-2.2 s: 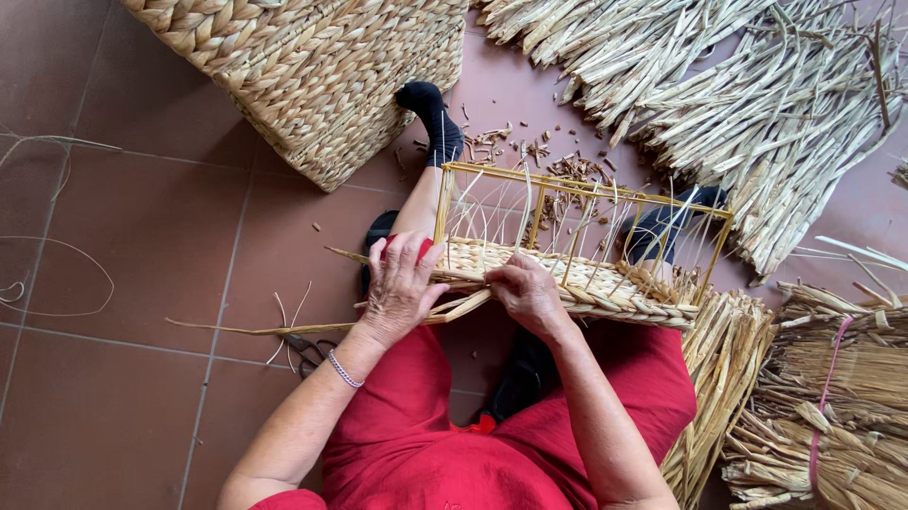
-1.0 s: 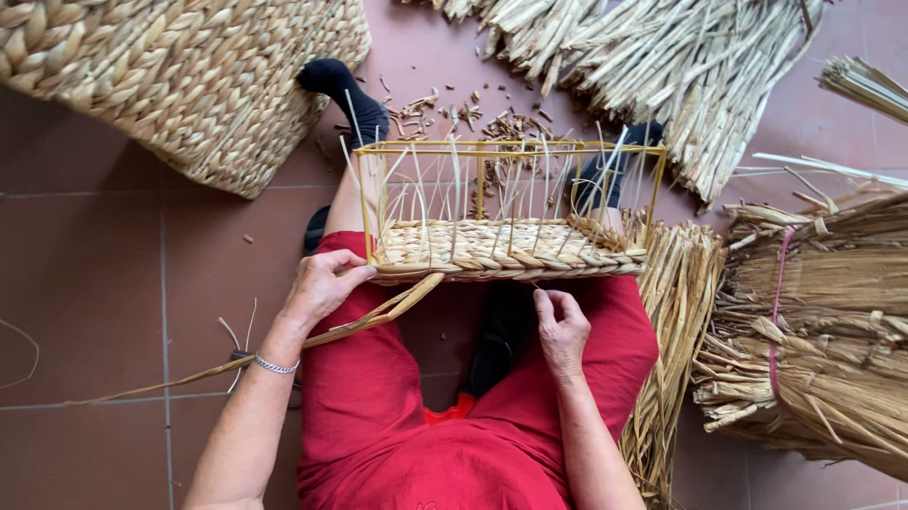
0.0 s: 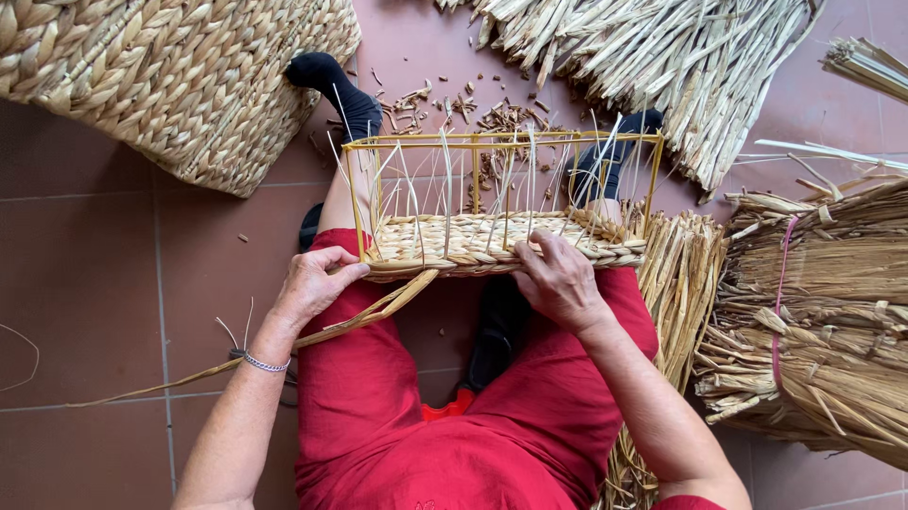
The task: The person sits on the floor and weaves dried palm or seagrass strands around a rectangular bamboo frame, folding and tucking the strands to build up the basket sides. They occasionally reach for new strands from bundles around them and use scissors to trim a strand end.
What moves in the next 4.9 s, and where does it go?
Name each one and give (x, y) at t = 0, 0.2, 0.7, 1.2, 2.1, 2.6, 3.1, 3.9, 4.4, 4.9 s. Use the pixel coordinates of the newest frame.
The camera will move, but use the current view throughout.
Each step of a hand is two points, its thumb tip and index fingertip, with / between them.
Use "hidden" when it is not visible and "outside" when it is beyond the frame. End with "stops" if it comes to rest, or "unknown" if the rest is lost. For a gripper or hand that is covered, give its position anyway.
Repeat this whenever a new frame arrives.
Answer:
rectangular basket frame with woven base: (499, 213) (500, 213) (502, 209) (503, 212) (514, 209) (520, 209) (521, 209) (514, 209) (516, 209) (521, 208)
long dried seagrass strand: (291, 344) (291, 344) (291, 344) (291, 344) (242, 358) (91, 241) (198, 167) (263, 239) (180, 372) (260, 313)
left hand: (365, 268)/(358, 263) (365, 268)/(358, 263) (368, 269)/(361, 265) (368, 270)/(362, 265) (404, 310)/(393, 298) (411, 290)/(419, 275) (439, 232)/(427, 229) (381, 265)/(377, 252) (383, 272)/(376, 275) (408, 310)/(387, 301)
right hand: (518, 274)/(518, 248) (518, 272)/(522, 250) (526, 266)/(530, 256) (517, 269)/(525, 258) (450, 273)/(427, 253) (441, 266)/(439, 256) (445, 263)/(440, 250) (431, 254)/(431, 247) (431, 246)/(436, 244) (428, 245)/(423, 242)

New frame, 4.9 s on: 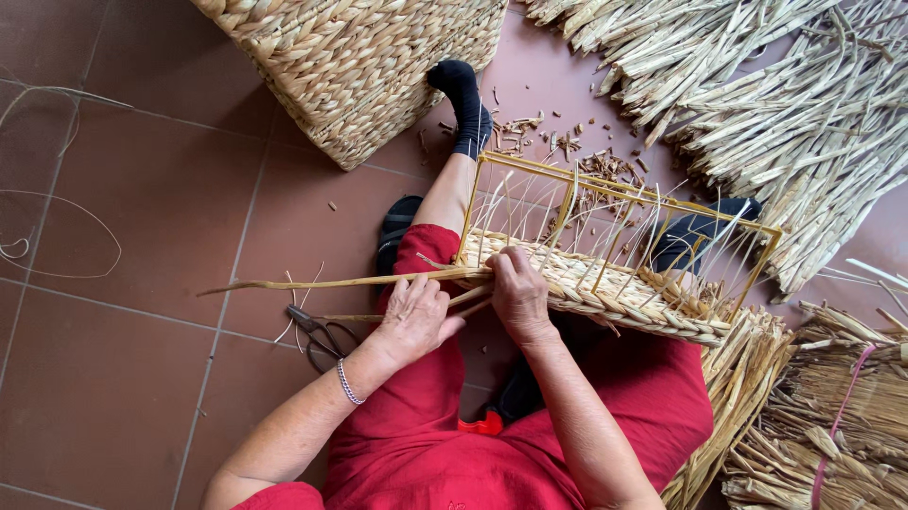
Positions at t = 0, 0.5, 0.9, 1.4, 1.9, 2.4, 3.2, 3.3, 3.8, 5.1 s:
rectangular basket frame with woven base: (610, 258) (611, 258) (612, 256) (610, 257) (608, 257) (576, 253) (586, 248) (626, 262) (626, 262) (608, 250)
long dried seagrass strand: (340, 282) (340, 272) (338, 275) (322, 360) (311, 345) (397, 297) (397, 297) (397, 297) (397, 297) (328, 334)
dried seagrass strand: hidden hidden hidden hidden hidden hidden hidden hidden (450, 307) (404, 232)
left hand: (459, 319)/(442, 306) (469, 280)/(478, 264) (485, 259)/(482, 246) (471, 276)/(476, 273) (454, 262)/(446, 259) (409, 258)/(408, 251) (388, 244)/(387, 229) (397, 241)/(397, 218) (423, 280)/(444, 279) (490, 276)/(491, 269)
right hand: (496, 265)/(494, 260) (491, 276)/(495, 265) (500, 268)/(500, 260) (484, 265)/(491, 259) (486, 263)/(493, 262) (629, 336)/(634, 331) (684, 355)/(689, 342) (706, 373)/(710, 363) (495, 381)/(495, 365) (504, 283)/(505, 280)

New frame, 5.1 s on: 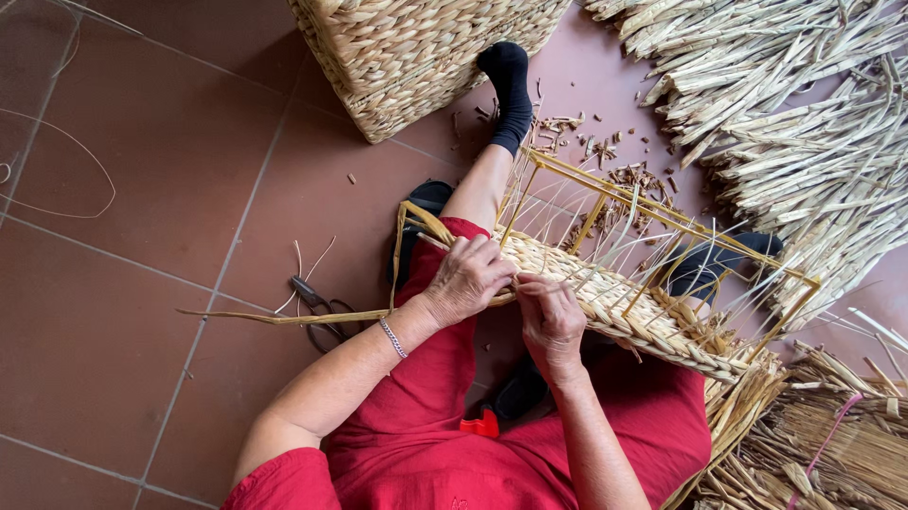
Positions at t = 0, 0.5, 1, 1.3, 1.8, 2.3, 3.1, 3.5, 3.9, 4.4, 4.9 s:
long dried seagrass strand: (333, 317) (340, 325) (289, 164) (407, 108) (525, 159) (581, 181) (389, 250) (381, 228) (384, 211) (364, 205) (382, 201)
dried seagrass strand: (433, 227) (435, 232) (425, 213) (413, 251) (434, 294) (434, 294) (434, 294) (434, 294) (386, 296) (364, 233) (397, 195)
left hand: (506, 279)/(509, 273) (471, 308)/(465, 284) (486, 266)/(489, 252) (490, 263)/(494, 251) (510, 226)/(521, 210) (479, 243)/(482, 229) (368, 195)/(390, 217) (399, 220)/(415, 230) (464, 293)/(452, 280) (469, 246)/(473, 239) (445, 248)/(445, 241)
right hand: (522, 290)/(525, 288) (521, 266)/(525, 255) (502, 282)/(507, 268) (514, 262)/(525, 247) (489, 258)/(497, 249) (514, 284)/(513, 263) (540, 354)/(540, 346) (504, 293)/(510, 275) (495, 265)/(496, 256) (497, 260)/(504, 257) (496, 241)/(510, 250)

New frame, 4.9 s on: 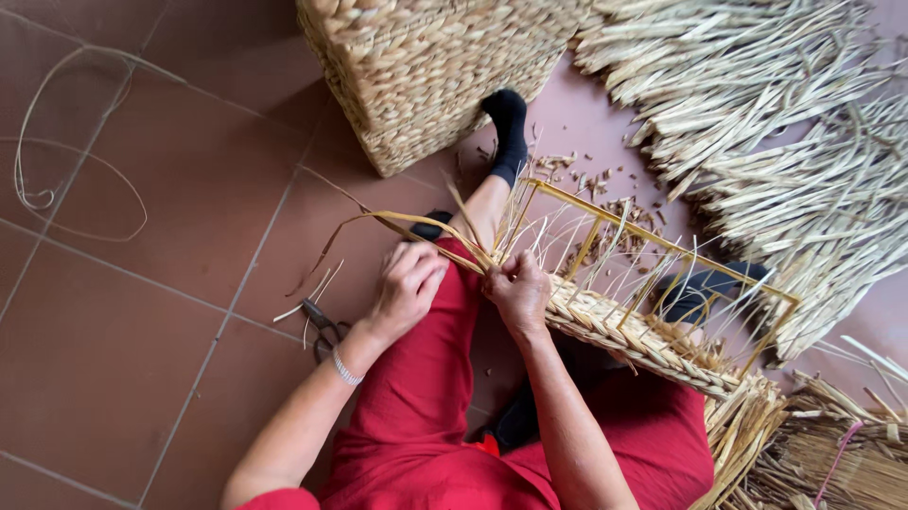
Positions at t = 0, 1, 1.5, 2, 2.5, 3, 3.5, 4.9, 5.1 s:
rectangular basket frame with woven base: (641, 300) (614, 242) (595, 258) (578, 247) (576, 249) (585, 254) (591, 256) stops
dried seagrass strand: (404, 217) (482, 298) (520, 337) (524, 344) (521, 373) (451, 317) (452, 317) (509, 330) (477, 331)
left hand: (447, 265)/(447, 259) (533, 275)/(509, 205) (531, 317)/(537, 303) (621, 327)/(633, 302) (599, 369)/(615, 363) (554, 317)/(560, 299) (555, 323)/(575, 304) (556, 428)/(592, 391) (560, 337)/(568, 329)
right hand: (496, 265)/(509, 272) (693, 331)/(701, 308) (652, 350)/(661, 332) (648, 344)/(651, 334) (632, 338)/(640, 330) (624, 350)/(632, 338) (636, 341)/(638, 339) (634, 333)/(637, 319) (637, 352)/(634, 330)

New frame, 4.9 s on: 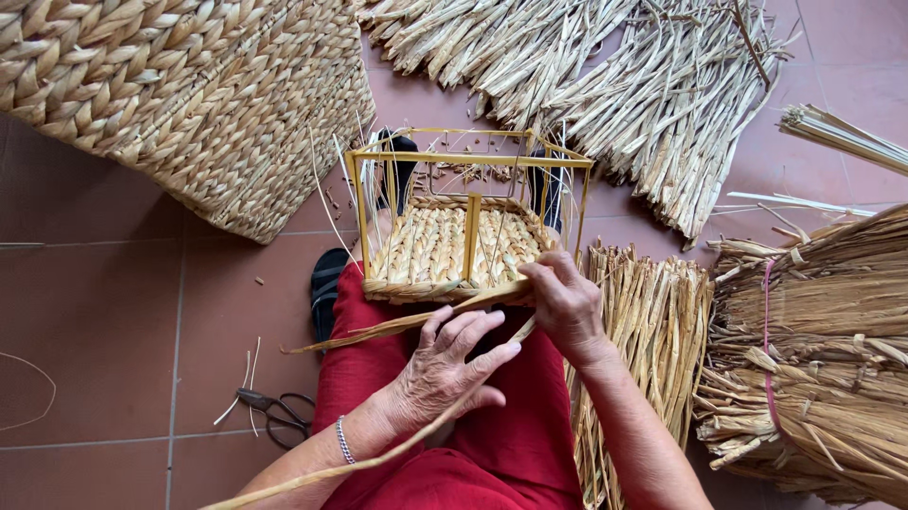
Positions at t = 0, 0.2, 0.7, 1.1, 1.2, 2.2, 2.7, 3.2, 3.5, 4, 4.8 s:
rectangular basket frame with woven base: (465, 224) (466, 225) (464, 224) (462, 224) (462, 222) (467, 221) (476, 219) (482, 225) (487, 222) (485, 220) (497, 221)
dried seagrass strand: (404, 323) (368, 337) (375, 341) (362, 356) (363, 356) (353, 302) (315, 329) (305, 325) (309, 309) (324, 301) (303, 277)
left hand: (494, 388)/(503, 340) (465, 307)/(474, 296) (492, 293)/(485, 297) (498, 268)/(490, 269) (491, 261)/(489, 268) (458, 305)/(446, 300) (434, 301)/(415, 299) (431, 296)/(404, 294) (428, 285)/(401, 283) (425, 289)/(406, 287) (284, 321)/(282, 326)
right hand: (532, 272)/(528, 259) (538, 287)/(528, 270) (541, 288)/(537, 275) (540, 288)/(535, 277) (540, 286)/(535, 276) (509, 283)/(514, 283) (516, 275)/(520, 273) (565, 315)/(565, 308) (569, 336)/(570, 326) (520, 354)/(518, 345) (580, 342)/(582, 332)

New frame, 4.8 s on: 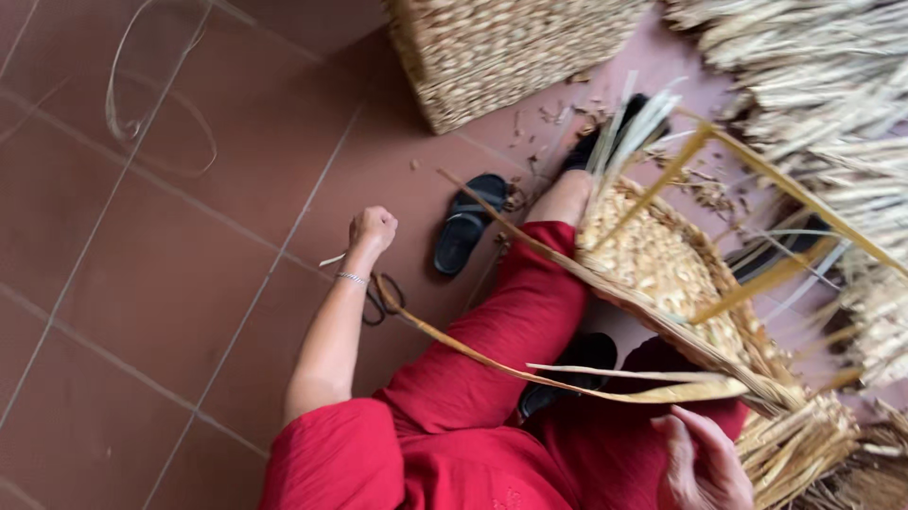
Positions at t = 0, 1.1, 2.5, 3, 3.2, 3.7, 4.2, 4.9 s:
black metal scissors: (377, 297) (376, 277) (679, 412) (653, 367) (645, 408) (712, 353) (728, 298) (776, 337)
left hand: (399, 215)/(394, 218) (376, 288)/(381, 242) (651, 205)/(651, 204) (639, 218)/(640, 214) (641, 218)/(645, 210) (724, 198)/(726, 187) (750, 199)/(746, 193) (771, 147)/(784, 145)
right hand: (674, 422)/(683, 415) (526, 393)/(526, 376) (651, 406)/(672, 359) (622, 356)/(655, 329) (614, 400)/(642, 368) (658, 352)/(719, 324) (681, 289)/(727, 277) (717, 340)/(792, 309)

